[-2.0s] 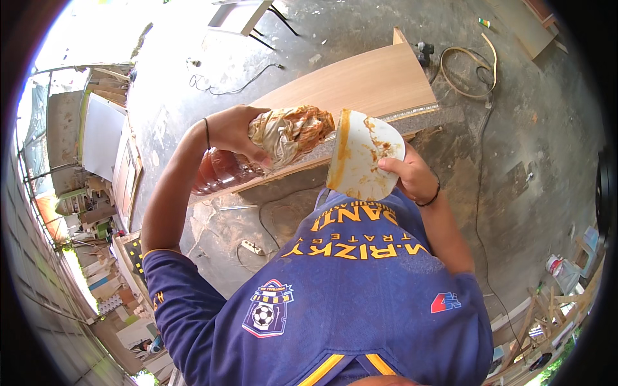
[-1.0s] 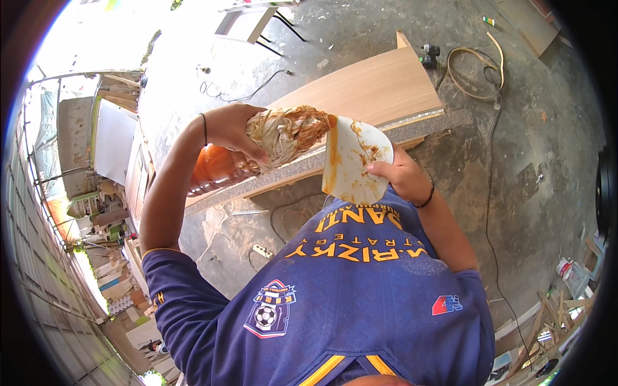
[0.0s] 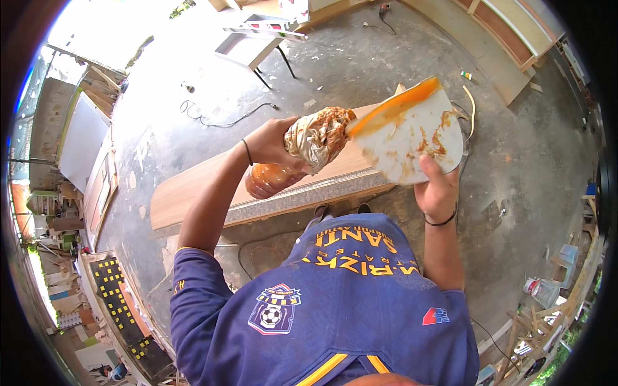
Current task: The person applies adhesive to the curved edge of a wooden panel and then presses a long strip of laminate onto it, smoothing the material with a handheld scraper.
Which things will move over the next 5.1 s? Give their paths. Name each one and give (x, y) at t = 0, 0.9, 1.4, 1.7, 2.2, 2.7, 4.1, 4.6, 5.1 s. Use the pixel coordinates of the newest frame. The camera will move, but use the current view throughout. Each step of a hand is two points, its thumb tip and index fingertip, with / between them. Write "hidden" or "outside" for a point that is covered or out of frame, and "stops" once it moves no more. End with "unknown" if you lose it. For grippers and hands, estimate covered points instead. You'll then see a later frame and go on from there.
plastic glue bottle with crusted wrapping: (301, 152) (284, 136) (279, 138) stops
white glue scraper: (409, 133) (483, 220) (482, 210) (450, 194) (415, 185) (412, 186) (415, 189) (419, 182) (424, 177)
left hand: (304, 166)/(310, 124) (294, 147)/(270, 129) (349, 209)/(340, 188) (367, 197)/(374, 182) (358, 200)/(361, 183) (364, 209)/(372, 184) unknown
right hand: (425, 160)/(430, 126) (501, 256)/(500, 212) (505, 236)/(491, 194) (482, 202)/(456, 178) (399, 199)/(410, 181) (396, 200)/(407, 181) (400, 203)/(409, 187) (404, 195)/(413, 179) (410, 191)/(417, 176)

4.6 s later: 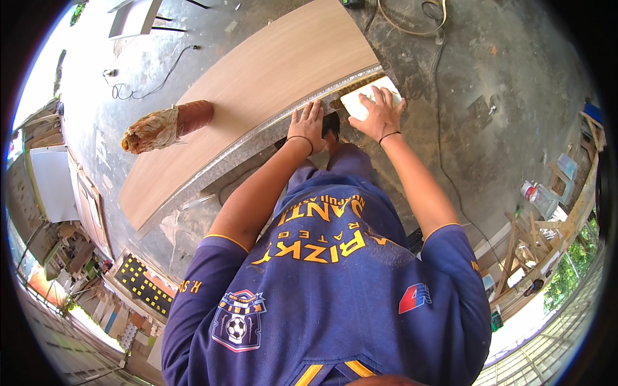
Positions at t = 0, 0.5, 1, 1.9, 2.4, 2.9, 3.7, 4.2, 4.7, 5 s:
white glue scraper: (371, 97) (377, 89) (381, 87) (384, 87) (386, 87) (384, 86) (358, 103) (355, 104) (353, 101) (355, 99)
right hand: (354, 118)/(362, 94) (361, 111)/(368, 88) (364, 109)/(372, 87) unknown

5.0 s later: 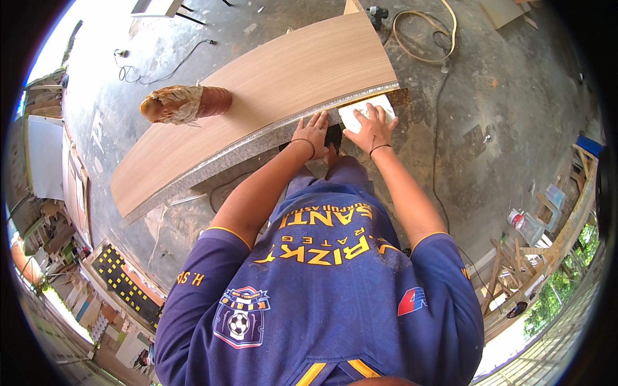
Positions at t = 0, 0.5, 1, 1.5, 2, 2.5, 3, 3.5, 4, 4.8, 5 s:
white glue scraper: (367, 113) (379, 133) (336, 123) (336, 120) (343, 129) (312, 136) (309, 137) (308, 131) (322, 152) (334, 195) (320, 198)
left hand: (324, 150)/(325, 120) (324, 147)/(326, 119) (283, 163)/(280, 135) unknown
right hand: (347, 132)/(356, 111) (359, 149)/(369, 132) (317, 143)/(326, 121) (317, 140)/(327, 119) (325, 149)/(335, 129) (293, 157)/(303, 134) (290, 155)/(300, 134) (289, 150)/(300, 130) (303, 167)/(314, 150) (376, 205)/(342, 173) (364, 211)/(328, 176)

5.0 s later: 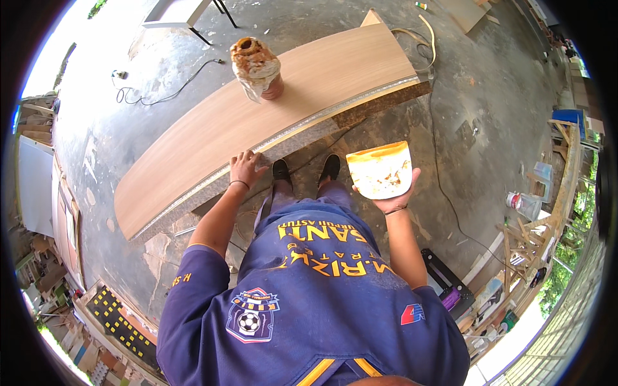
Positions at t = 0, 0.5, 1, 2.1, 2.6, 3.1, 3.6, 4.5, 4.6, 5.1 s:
white glue scraper: (380, 170) (367, 160) (354, 151) (332, 130) (335, 133) (344, 154) (305, 147) (306, 145) (306, 144) (321, 168)
left hand: (265, 168)/(259, 153) (278, 164)/(271, 151) (276, 166)/(269, 153) (271, 168)/(267, 159) (272, 167)/(267, 157) (273, 166)/(268, 156) (272, 166)/(268, 156) (269, 162)/(269, 154) stops

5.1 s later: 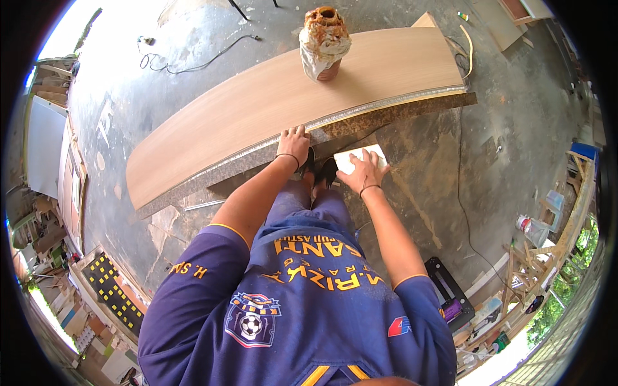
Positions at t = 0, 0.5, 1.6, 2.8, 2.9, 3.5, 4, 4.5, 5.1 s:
white glue scraper: (360, 159) (325, 142) (325, 140) (296, 149) (297, 148) (298, 145) (300, 146) (301, 148) (310, 171)
left hand: (305, 142)/(305, 136) (274, 164)/(276, 145) (274, 179)/(277, 149) (262, 184)/(261, 155) stops
right hand: (340, 173)/(352, 155) (307, 163)/(319, 139) (304, 157)/(317, 137) (277, 168)/(288, 146) (277, 167)/(289, 145) (279, 165)/(291, 144) (280, 165)/(293, 144) (282, 166)/(294, 146) (289, 181)/(303, 168)

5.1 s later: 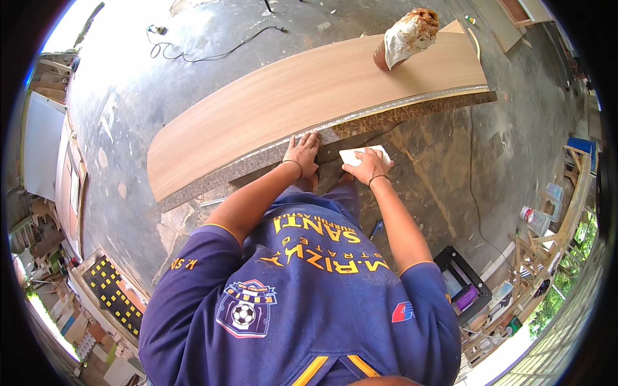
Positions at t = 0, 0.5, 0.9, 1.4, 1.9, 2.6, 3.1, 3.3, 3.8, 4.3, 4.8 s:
plastic glue bottle with crusted wrapping: (406, 41) (406, 41) (406, 41) (406, 41) (406, 41) (406, 41) (406, 41) (406, 41) (406, 41) (405, 37) (435, 51)
white glue scraper: (365, 156) (367, 148) (359, 148) (367, 147) (353, 147) (341, 144) (347, 153) (359, 161) (384, 153) (462, 188) (468, 181)
left hand: (313, 166)/(314, 138) (285, 161)/(282, 143) (297, 161)/(293, 144) (298, 160)/(293, 145) (300, 160)/(295, 145) (301, 160)/(296, 147) (299, 160)/(295, 144) (299, 158)/(294, 143) (294, 153)/(291, 135) (398, 57)/(364, 17) (404, 54)/(385, 15)
right hand: (345, 166)/(355, 154) (389, 140)/(365, 136) (345, 163)/(356, 141) (348, 165)/(359, 145) (336, 168)/(347, 147) (322, 163)/(333, 142) (328, 172)/(338, 154) (336, 176)/(349, 162) (384, 162)/(385, 152) (486, 211)/(468, 174) (494, 196)/(474, 163)

